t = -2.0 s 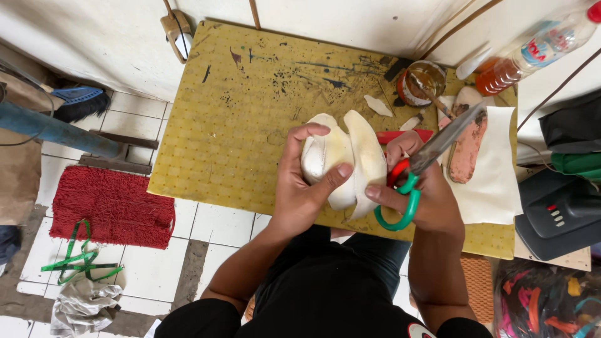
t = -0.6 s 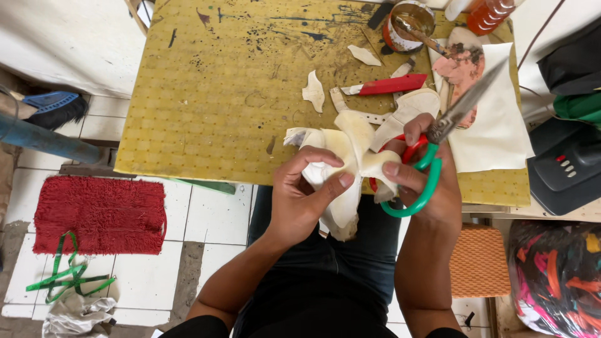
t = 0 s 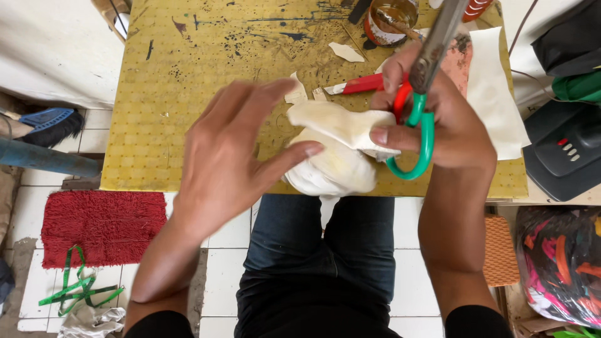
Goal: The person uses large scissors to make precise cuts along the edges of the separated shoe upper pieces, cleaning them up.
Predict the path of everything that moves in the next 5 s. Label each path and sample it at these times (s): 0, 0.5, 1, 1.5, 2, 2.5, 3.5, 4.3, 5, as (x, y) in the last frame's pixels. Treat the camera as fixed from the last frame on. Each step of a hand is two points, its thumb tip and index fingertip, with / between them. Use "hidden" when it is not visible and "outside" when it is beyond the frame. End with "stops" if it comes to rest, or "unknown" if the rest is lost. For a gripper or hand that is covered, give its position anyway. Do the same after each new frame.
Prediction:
large scissors with red and green handles: (421, 83) (403, 133) (371, 176) (379, 175) (379, 204) (372, 189) (405, 100) (406, 83) (428, 190)
white shoe upper with heel flap: (333, 150) (322, 89) (329, 142) (335, 140) (327, 140) (312, 130) (340, 104) (338, 101) (356, 108)
left hand: (322, 148)/(292, 88) (315, 119)/(319, 120) (311, 171)/(314, 172) (318, 165)/(323, 172) (314, 165)/(313, 174) (311, 148)/(312, 152) (346, 135)/(330, 120) (325, 138)/(324, 130) (328, 130)/(327, 131)
right hand: (373, 133)/(392, 94) (345, 155)/(377, 122) (337, 194)/(351, 171) (343, 195)/(358, 171) (386, 211)/(354, 214) (377, 196)/(346, 194) (344, 129)/(386, 96) (346, 118)/(387, 77) (425, 179)/(416, 173)

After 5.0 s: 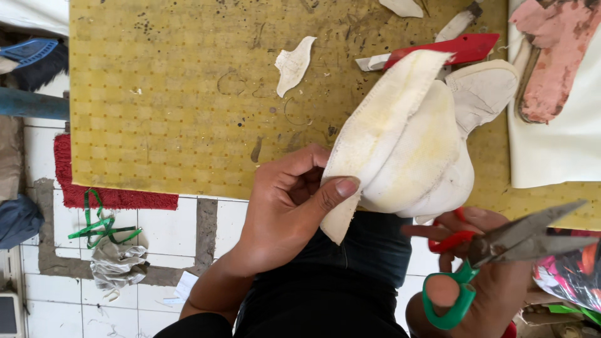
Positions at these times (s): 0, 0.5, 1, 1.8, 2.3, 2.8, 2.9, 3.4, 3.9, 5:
large scissors with red and green handles: (482, 251) (416, 251) (388, 229) (360, 249) (363, 254) (425, 245) (463, 243) (410, 204) (363, 174) (368, 172)
white shoe upper with heel flap: (404, 150) (394, 142) (326, 140) (336, 141) (337, 146) (339, 147) (342, 145) (322, 143) (323, 128) (326, 127)
left hand: (354, 181)/(352, 178) (357, 190)/(332, 173) (327, 194)/(328, 186) (297, 188)/(302, 163) (306, 201)/(313, 178) (301, 204)/(310, 205) (307, 208)/(328, 216) (293, 201)/(310, 200) (280, 197)/(293, 184) (305, 207)/(296, 196)
right hand: (481, 236)/(469, 218) (423, 301)/(367, 245) (392, 268)/(354, 216) (374, 280)/(325, 258) (378, 285)/(335, 265) (374, 273)/(373, 257) (377, 224)/(441, 225) (328, 197)/(397, 194) (311, 181)/(340, 166) (308, 193)/(351, 157)

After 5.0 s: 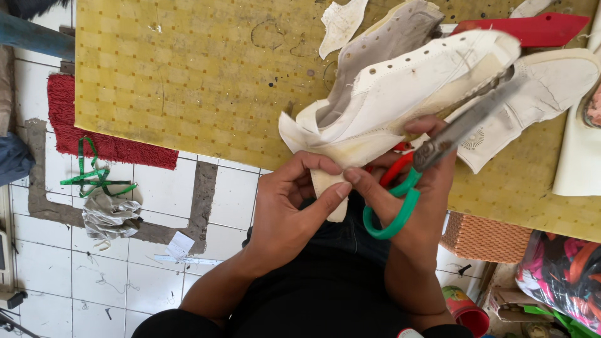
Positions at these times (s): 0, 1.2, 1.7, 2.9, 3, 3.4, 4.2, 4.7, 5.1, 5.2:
large scissors with red and green handles: (425, 157) (414, 174) (379, 225) (388, 224) (391, 229) (391, 233) (402, 252) (497, 225) (579, 109) outside
white shoe upper with heel flap: (385, 99) (385, 106) (385, 112) (389, 122) (391, 122) (395, 123) (394, 142) (386, 103) (418, 113) (431, 115)
left hand: (346, 185)/(336, 172) (330, 182)/(335, 163) (333, 185)/(337, 165) (338, 200)/(348, 174) (338, 199)/(347, 172) (341, 201)/(351, 175) (348, 201)/(375, 190) (341, 155)/(326, 176) (384, 184)/(340, 206) (381, 177)/(344, 200)
right hand: (349, 171)/(407, 137) (377, 215)/(404, 171) (406, 253)/(368, 249) (413, 245)/(374, 254) (426, 252)/(373, 255) (421, 256)/(371, 257) (430, 283)/(378, 272) (449, 230)/(432, 227) (435, 145)/(540, 100) (437, 146)/(546, 113)

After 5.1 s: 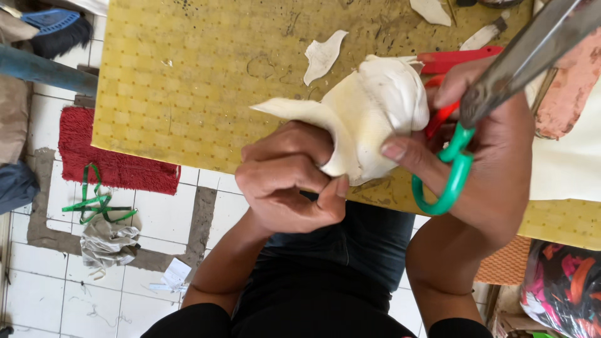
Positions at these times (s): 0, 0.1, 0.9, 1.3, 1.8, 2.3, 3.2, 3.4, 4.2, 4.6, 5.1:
large scissors with red and green handles: (474, 108) (493, 113) (506, 232) (379, 234) (386, 235) (387, 240) (393, 244) (394, 245) (406, 248) (412, 251) (414, 252)
white shoe upper with heel flap: (366, 117) (375, 118) (363, 118) (372, 120) (372, 124) (373, 129) (383, 135) (384, 135) (394, 140) (400, 144) (401, 141)
left hand: (345, 173)/(313, 194) (342, 167)/(314, 187) (331, 154)/(334, 163) (345, 163)/(338, 171) (346, 169)/(336, 177) (347, 174)/(342, 179) (352, 178)/(360, 162) (352, 176)/(363, 159) (361, 185)/(372, 169) (363, 190)/(371, 180) (362, 187)/(375, 182)
right hand: (383, 142)/(450, 104) (385, 143)/(454, 113) (530, 251)/(478, 202) (395, 263)/(350, 247) (409, 261)/(358, 259) (412, 265)/(361, 262) (417, 269)/(364, 266) (417, 271)/(366, 266) (431, 278)/(381, 277) (440, 282)/(390, 281) (442, 281)/(384, 277)

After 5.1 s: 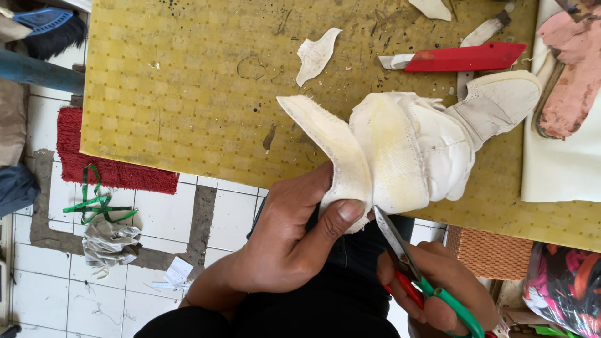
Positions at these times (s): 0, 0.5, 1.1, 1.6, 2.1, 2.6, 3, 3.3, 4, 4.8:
large scissors with red and green handles: (408, 268) (410, 271) (412, 272) (412, 277) (417, 282) (415, 281) (411, 282) (405, 278) (411, 283) (408, 288)
white shoe upper with heel flap: (394, 152) (398, 156) (402, 159) (402, 164) (406, 166) (393, 163) (386, 163) (386, 165) (390, 173) (385, 178)
left hand: (351, 204)/(366, 194) (355, 208)/(373, 187) (359, 215)/(370, 201) (356, 222)/(364, 212) (364, 228)/(369, 217) (359, 229)/(341, 243) (348, 218)/(344, 227) (385, 239)/(379, 212) (363, 220)/(332, 240) (354, 230)/(325, 246)
right hand: (436, 307)/(378, 290) (437, 313)/(381, 295) (429, 313)/(391, 297) (438, 317)/(383, 299) (454, 323)/(377, 298) (438, 317)/(391, 260) (426, 321)/(376, 290) (431, 328)/(394, 308) (429, 322)/(379, 302) (424, 333)/(371, 300)

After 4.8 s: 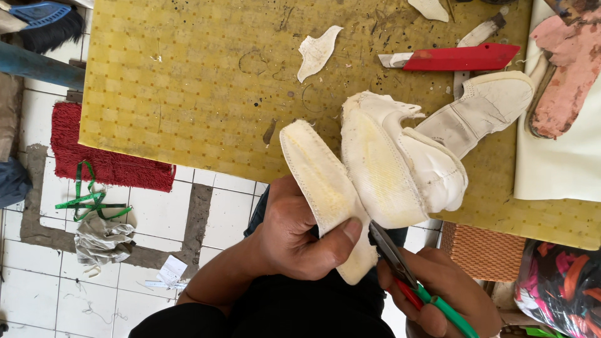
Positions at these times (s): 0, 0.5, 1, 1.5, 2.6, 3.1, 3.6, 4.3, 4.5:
large scissors with red and green handles: (406, 275) (409, 278) (406, 276) (411, 278) (417, 282) (420, 285) (422, 287) (425, 292) (429, 296)
white shoe upper with heel flap: (385, 167) (387, 170) (386, 170) (389, 171) (392, 173) (395, 176) (397, 178) (399, 182) (399, 183)
left hand: (354, 217)/(325, 233) (358, 227)/(334, 237) (354, 227)/(322, 244) (362, 229)/(330, 247) (364, 237)/(333, 251) (367, 244)/(350, 253) (367, 246)/(344, 259) (368, 250)/(343, 257) (372, 260)/(345, 262)
right hand: (421, 313)/(368, 289) (426, 307)/(380, 286) (426, 314)/(387, 299) (431, 307)/(390, 273) (439, 319)/(389, 296) (444, 317)/(409, 263) (439, 322)/(395, 304) (446, 324)/(396, 289) (456, 321)/(405, 310)

